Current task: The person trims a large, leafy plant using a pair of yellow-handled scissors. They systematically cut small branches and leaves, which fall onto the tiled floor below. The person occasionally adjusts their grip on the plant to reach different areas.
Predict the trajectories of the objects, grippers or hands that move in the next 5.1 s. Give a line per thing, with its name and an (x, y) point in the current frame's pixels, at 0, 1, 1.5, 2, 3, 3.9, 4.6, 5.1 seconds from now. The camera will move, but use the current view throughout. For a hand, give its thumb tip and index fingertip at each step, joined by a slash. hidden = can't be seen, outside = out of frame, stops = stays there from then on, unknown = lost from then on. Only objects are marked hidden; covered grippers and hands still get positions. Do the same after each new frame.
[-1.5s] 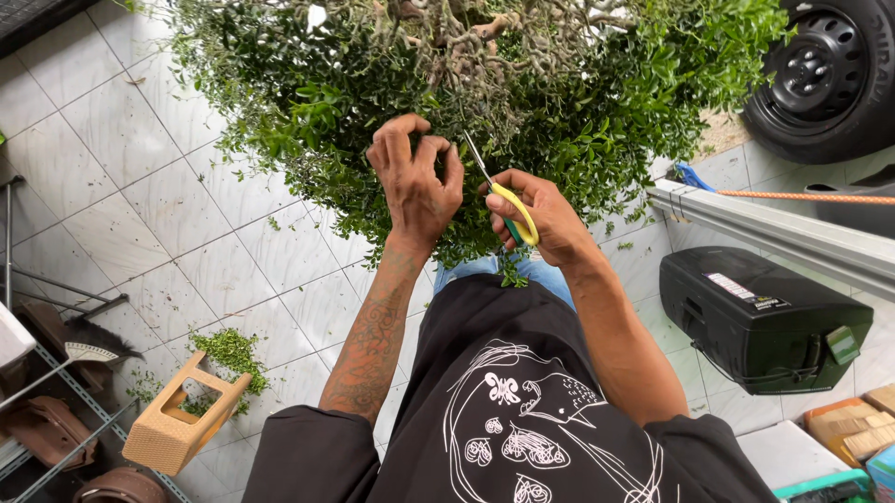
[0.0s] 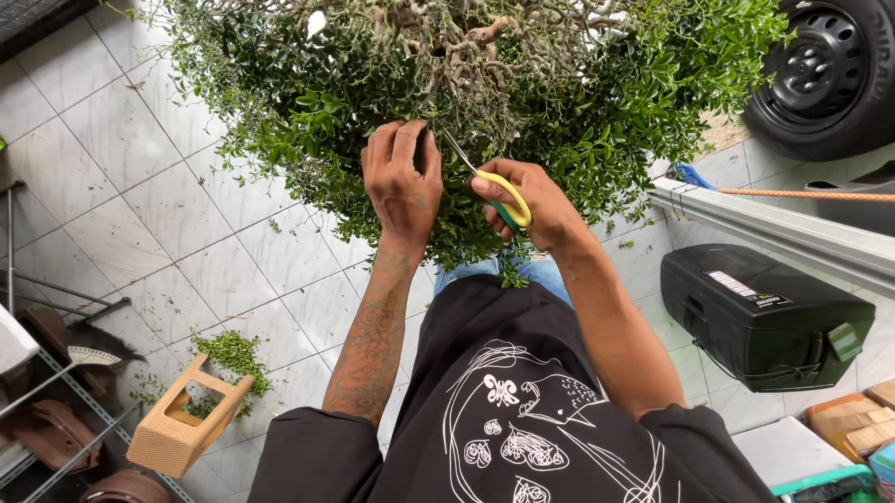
scissors with yellow and green handles: (488, 184) (509, 206) (500, 196) (483, 190) (506, 201) (482, 195) (478, 199) (492, 195)
left hand: (424, 134)/(423, 125) (434, 135)/(430, 122) (424, 127)/(426, 136) (423, 129)/(420, 138) (438, 151)/(429, 139) (417, 134)/(421, 139) stops
right hand: (473, 182)/(471, 185) (511, 205)/(490, 206) (507, 179)/(480, 190) (494, 165)/(465, 185) (521, 189)/(486, 195) (496, 174)/(457, 189) (491, 182)/(453, 193) (501, 194)/(468, 190)

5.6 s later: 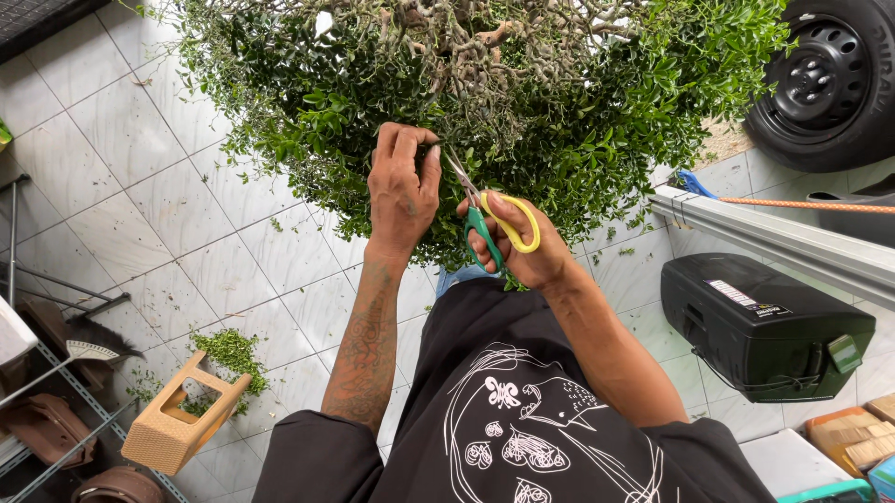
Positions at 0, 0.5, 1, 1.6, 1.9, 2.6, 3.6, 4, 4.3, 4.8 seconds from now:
scissors with yellow and green handles: (482, 204) (493, 200) (502, 214) (489, 208) (493, 227) (523, 211) (482, 182) (478, 182) (483, 183) (486, 182)
left hand: (431, 147)/(433, 142) (425, 144)/(430, 142) (449, 168)/(437, 171) (445, 176)/(444, 180) (447, 193)/(443, 195) (435, 170)/(434, 162) (438, 169)/(437, 164) (438, 167)/(437, 164) (438, 169)/(435, 165) (438, 160)/(433, 167)
right hand: (491, 196)/(460, 202) (491, 205)/(471, 198) (486, 228)/(487, 203) (473, 214)/(478, 200) (480, 245)/(483, 226) (508, 235)/(524, 204) (460, 187)/(488, 154) (455, 189)/(484, 150) (477, 192)/(490, 160) (477, 200)/(486, 170)

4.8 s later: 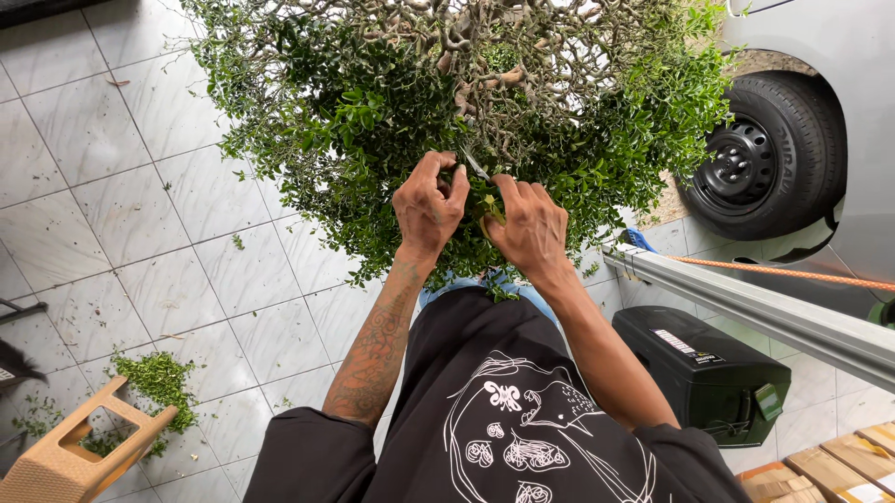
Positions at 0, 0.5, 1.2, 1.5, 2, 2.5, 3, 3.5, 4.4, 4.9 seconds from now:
scissors with yellow and green handles: (494, 193) (494, 193) (488, 193) (490, 192) (491, 193) (496, 191) (501, 191) (491, 233) (482, 200) (479, 221)
left hand: (458, 165)/(453, 170) (458, 167)/(453, 172) (457, 165)/(452, 170) (456, 166)/(451, 171) (458, 166)/(453, 170) (452, 171)/(452, 171) (449, 170)/(449, 168) (456, 170)/(455, 154) (440, 170)/(429, 151) (430, 166)/(433, 164)
right hand: (484, 208)/(496, 182) (496, 211)/(491, 181) (495, 211)/(492, 184) (493, 211)/(490, 180) (495, 209)/(488, 182) (495, 213)/(497, 182) (506, 205)/(504, 182) (492, 247)/(493, 218) (480, 210)/(486, 180) (468, 233)/(480, 212)

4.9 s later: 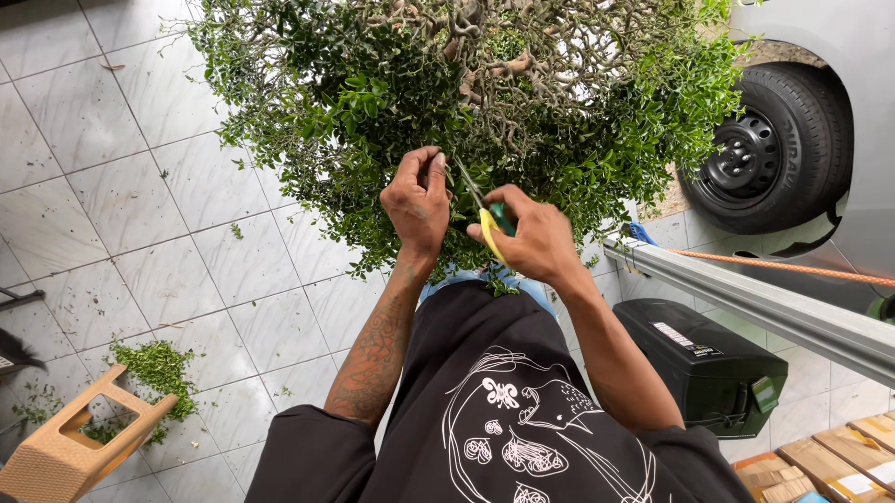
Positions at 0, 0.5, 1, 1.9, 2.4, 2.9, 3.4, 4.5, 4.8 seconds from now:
scissors with yellow and green handles: (485, 214) (479, 205) (486, 203) (492, 211) (478, 205) (479, 244) (504, 205) (508, 220) (531, 218)
left hand: (436, 157)/(438, 155) (432, 157)/(438, 159) (424, 154)/(433, 159) (425, 158)/(434, 162) (431, 166)/(424, 160) (426, 187)/(424, 198) (463, 153)/(444, 145) (434, 158)/(429, 154) (477, 113)/(456, 88)
right hand: (474, 227)/(486, 205) (475, 196)/(466, 207) (495, 184)/(474, 211) (504, 202)/(478, 207) (475, 199)/(459, 202) (474, 258)/(469, 242) (485, 221)/(506, 193) (496, 232)/(511, 210) (510, 228)/(536, 208)

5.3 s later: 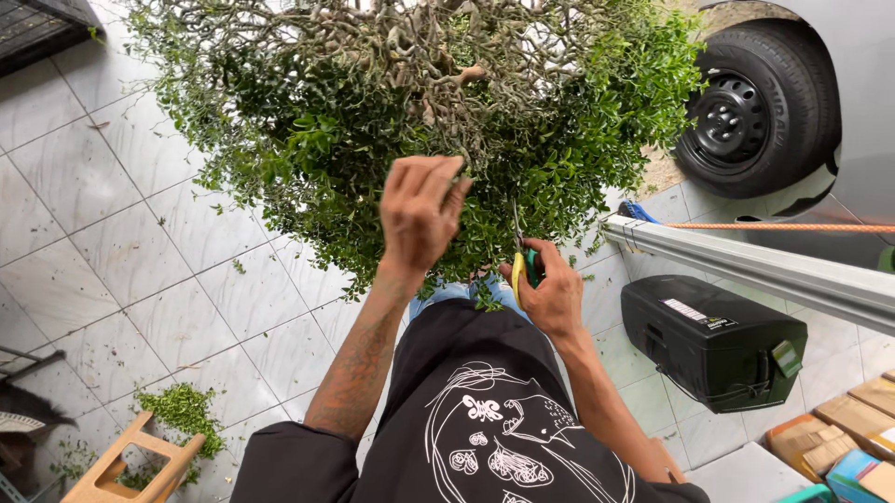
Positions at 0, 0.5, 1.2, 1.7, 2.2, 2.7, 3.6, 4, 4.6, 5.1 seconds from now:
scissors with yellow and green handles: (523, 256) (578, 153) (581, 229) (481, 224) (452, 214) (454, 219) (447, 199) (449, 249) (497, 220) (477, 215)
left hand: (469, 176)/(463, 161) (489, 252)/(508, 224) (494, 259)/(492, 250) (410, 199)/(402, 194) (422, 200)/(416, 199) (416, 203)/(415, 207) (401, 178)/(406, 170) (378, 184)/(378, 177) (442, 192)/(439, 195) (444, 193)/(445, 200)
right hand: (502, 264)/(525, 243) (576, 165)/(589, 148) (558, 242)/(585, 224) (483, 241)/(486, 205) (443, 222)/(454, 193) (453, 230)/(458, 205) (445, 216)/(446, 183) (453, 262)/(452, 230) (495, 231)/(503, 204) (479, 220)/(478, 200)

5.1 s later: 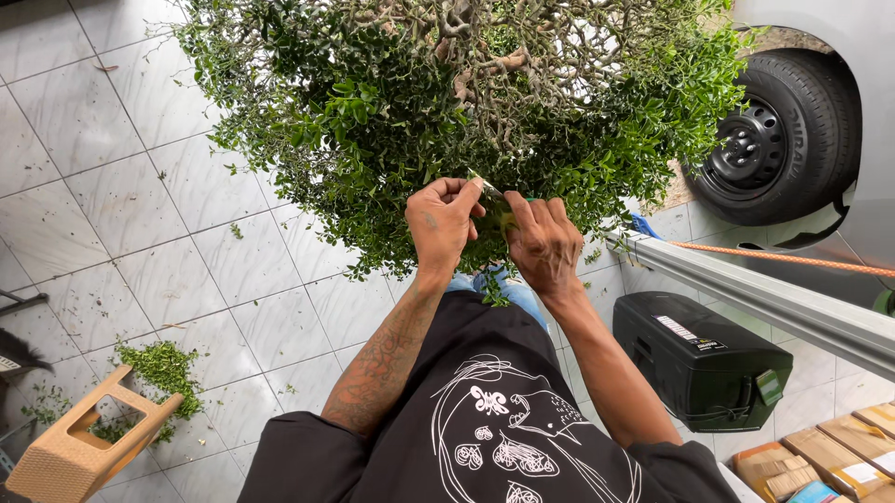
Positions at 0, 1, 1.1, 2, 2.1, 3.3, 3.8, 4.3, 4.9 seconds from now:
left hand: (480, 183)/(480, 190) (455, 158)/(455, 151) (454, 158)/(454, 154) (455, 156)/(446, 144) (452, 157)/(447, 147) (444, 168)/(438, 156) (435, 166)/(445, 165) (430, 160)/(433, 155) (439, 174)/(444, 178)
right hand: (508, 215)/(509, 194) (498, 231)/(522, 206) (496, 233)/(523, 207) (510, 216)/(512, 184) (509, 210)/(509, 176) (493, 233)/(510, 203) (486, 241)/(501, 209) stops

